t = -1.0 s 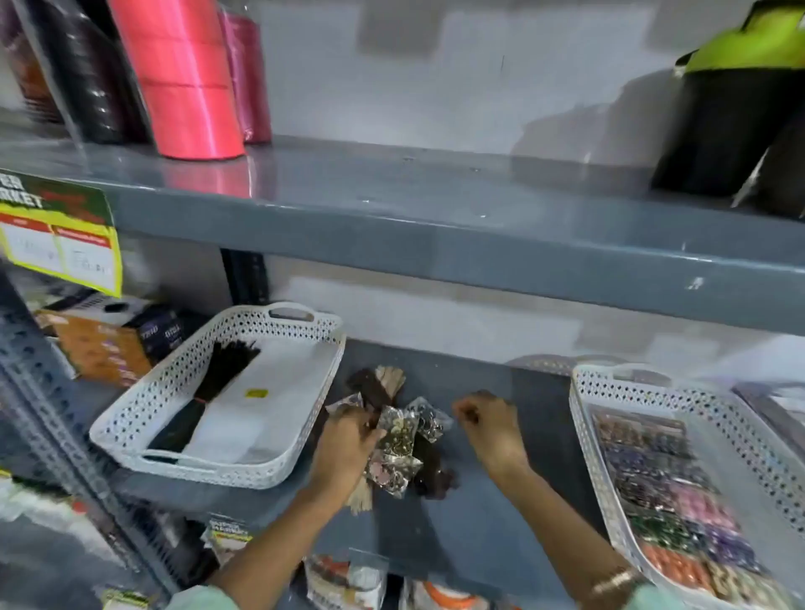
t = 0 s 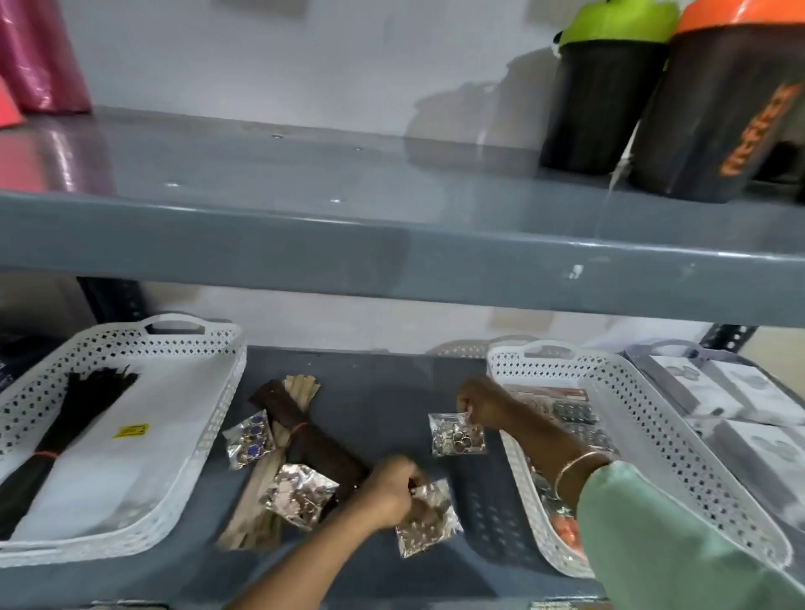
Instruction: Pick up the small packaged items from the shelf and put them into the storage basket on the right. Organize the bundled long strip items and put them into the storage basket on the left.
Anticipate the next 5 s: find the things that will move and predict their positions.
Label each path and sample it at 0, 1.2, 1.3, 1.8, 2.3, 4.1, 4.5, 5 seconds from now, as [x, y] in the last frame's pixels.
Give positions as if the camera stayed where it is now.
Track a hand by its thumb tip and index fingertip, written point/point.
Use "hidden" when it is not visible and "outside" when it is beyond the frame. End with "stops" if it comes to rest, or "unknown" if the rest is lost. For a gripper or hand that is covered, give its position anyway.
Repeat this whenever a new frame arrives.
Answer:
clear packet of gold buttons: [428, 518] [432, 516] [432, 516] [432, 516] [432, 516] [432, 516] [433, 524] [471, 441]
clear packet of pale pink buttons: [299, 494] [291, 496] [295, 487] [480, 456] [484, 492] [484, 492] [481, 501] [530, 421]
clear packet of blue buttons: [249, 439] hidden hidden [390, 410] [426, 449] [417, 448] stops
left hand: [408, 495]/[410, 496] [252, 432]/[252, 426] [252, 426]/[256, 423] [375, 416]/[395, 389] [401, 453]/[432, 422] [406, 493]/[396, 473] [408, 507]/[412, 492] [439, 429]/[447, 417]
right hand: [472, 417]/[465, 412] [310, 479]/[317, 461] [313, 475]/[314, 464] [482, 427]/[479, 441] [495, 447]/[483, 436] [473, 437]/[470, 431] [479, 457]/[473, 431] [529, 406]/[528, 400]

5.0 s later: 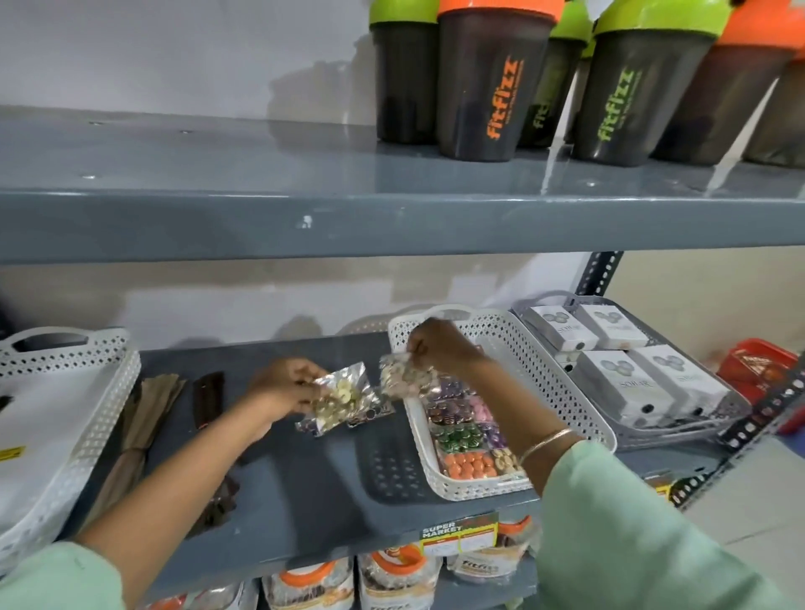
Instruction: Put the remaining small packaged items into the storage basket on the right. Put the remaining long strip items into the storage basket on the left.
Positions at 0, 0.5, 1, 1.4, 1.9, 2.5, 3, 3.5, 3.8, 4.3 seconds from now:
clear packet of gold buttons: [340, 397] [459, 429] [456, 432] [456, 432] [456, 432] [456, 432] [456, 432] [456, 432] [456, 432] hidden
clear packet of pale pink buttons: [406, 375] [510, 424] [505, 424] [505, 424] [505, 424] [505, 424] hidden hidden hidden hidden
clear packet of dark bronze buttons: [375, 407] [375, 407] [375, 407] [365, 407] [445, 326] [488, 395] [471, 392] [451, 389] [451, 389] hidden
clear packet of blue buttons: [308, 425] [308, 425] [308, 425] [329, 415] [389, 358] [447, 401] [437, 401] [426, 402] [426, 402] hidden
bundle of beige zippers: [132, 447] [132, 447] [132, 447] [132, 447] [132, 447] [132, 447] [132, 447] [133, 457] [112, 446] outside
bundle of dark brown zippers: [211, 434] [211, 434] [211, 434] [211, 434] [211, 434] [211, 434] [211, 434] [208, 453] [190, 426] [44, 441]
left hand: [326, 395]/[327, 383] [433, 407]/[437, 403] [356, 376]/[355, 377] [320, 425]/[306, 412] [387, 356]/[387, 354] [432, 383]/[438, 365] [265, 362]/[260, 369] [142, 448]/[146, 441] [157, 407]/[156, 408] outside/[4, 420]
right hand: [409, 362]/[410, 357] [508, 411]/[507, 403] [416, 350]/[407, 348] [363, 385]/[360, 379] [456, 326]/[451, 316] [492, 379]/[482, 370] [353, 347]/[338, 359] [196, 435]/[211, 438] [190, 399]/[188, 396] [40, 397]/[64, 392]

